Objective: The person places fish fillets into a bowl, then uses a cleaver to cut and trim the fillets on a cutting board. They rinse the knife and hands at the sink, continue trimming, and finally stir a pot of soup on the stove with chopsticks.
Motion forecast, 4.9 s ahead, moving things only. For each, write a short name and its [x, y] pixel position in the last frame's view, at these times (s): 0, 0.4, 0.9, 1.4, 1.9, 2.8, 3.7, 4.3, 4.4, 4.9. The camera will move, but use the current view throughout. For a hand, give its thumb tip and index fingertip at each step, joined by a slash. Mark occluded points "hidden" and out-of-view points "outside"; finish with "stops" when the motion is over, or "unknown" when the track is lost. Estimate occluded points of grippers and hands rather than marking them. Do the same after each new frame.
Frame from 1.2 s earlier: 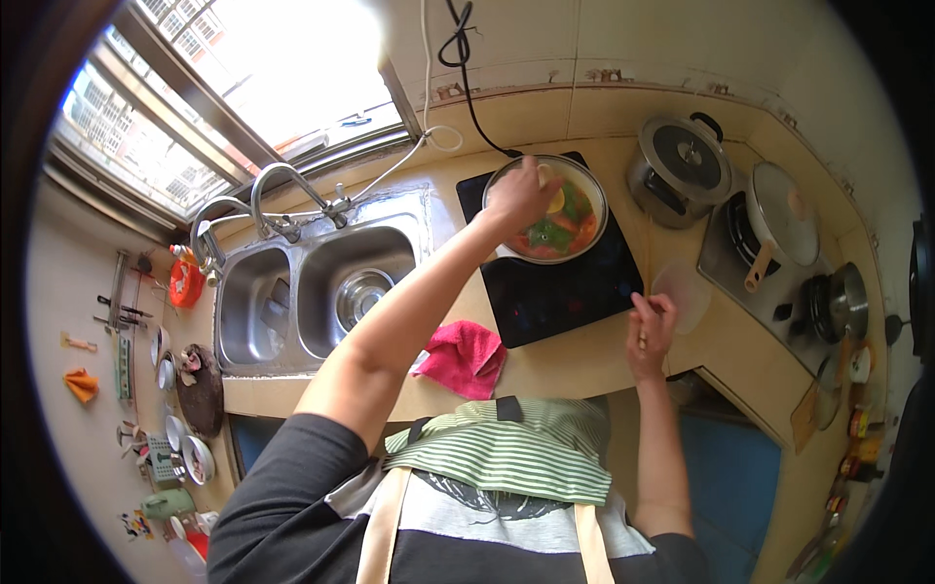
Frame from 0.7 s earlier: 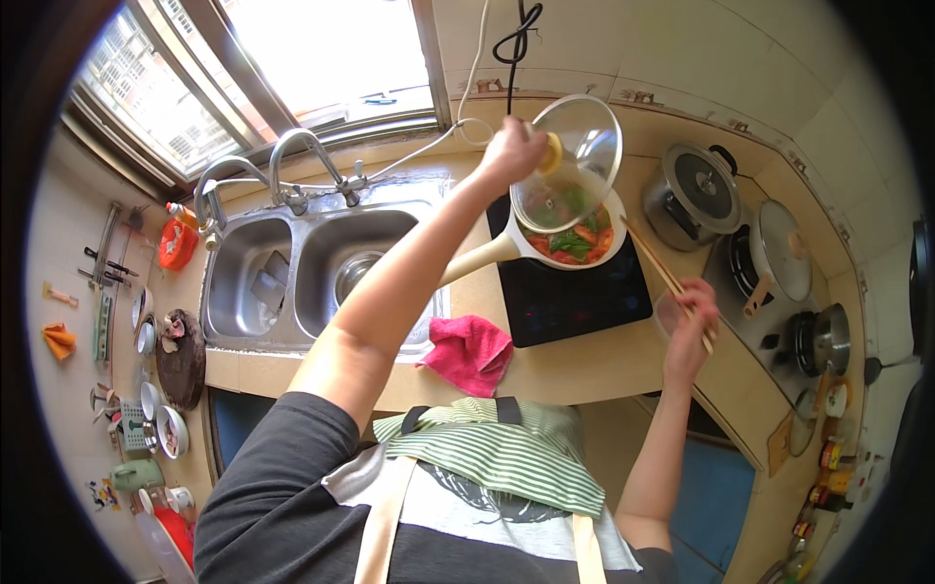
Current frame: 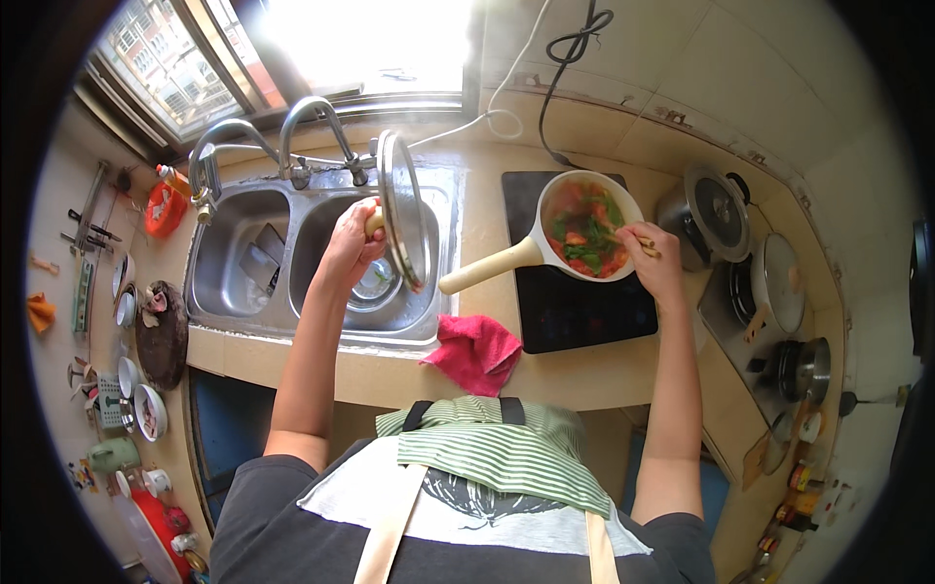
glass pot lid with yellow knob: [400, 213] [388, 248] [388, 261] [387, 264] [388, 265] [383, 272] [373, 270] [365, 254] [367, 256] [371, 266]
pair of wooden chopsticks: [631, 242] [621, 235] [630, 223] [617, 237] [643, 240] [632, 241] [635, 241] [642, 236] [646, 240] [650, 257]
left hand: [369, 204]/[386, 206] [358, 237]/[371, 237] [359, 251]/[369, 252] [357, 254]/[366, 253] [358, 253]/[368, 252] [353, 258]/[363, 259] [342, 257]/[351, 256] [335, 236]/[344, 235] [337, 238]/[346, 237] [344, 245]/[351, 244]
right hand: [617, 234]/[618, 233] [627, 231]/[620, 236] [637, 217]/[633, 218] [630, 226]/[626, 229] [653, 235]/[649, 236] [635, 229]/[632, 240] [638, 221]/[636, 231] [656, 219]/[651, 231] [655, 224]/[649, 234] [669, 239]/[662, 251]

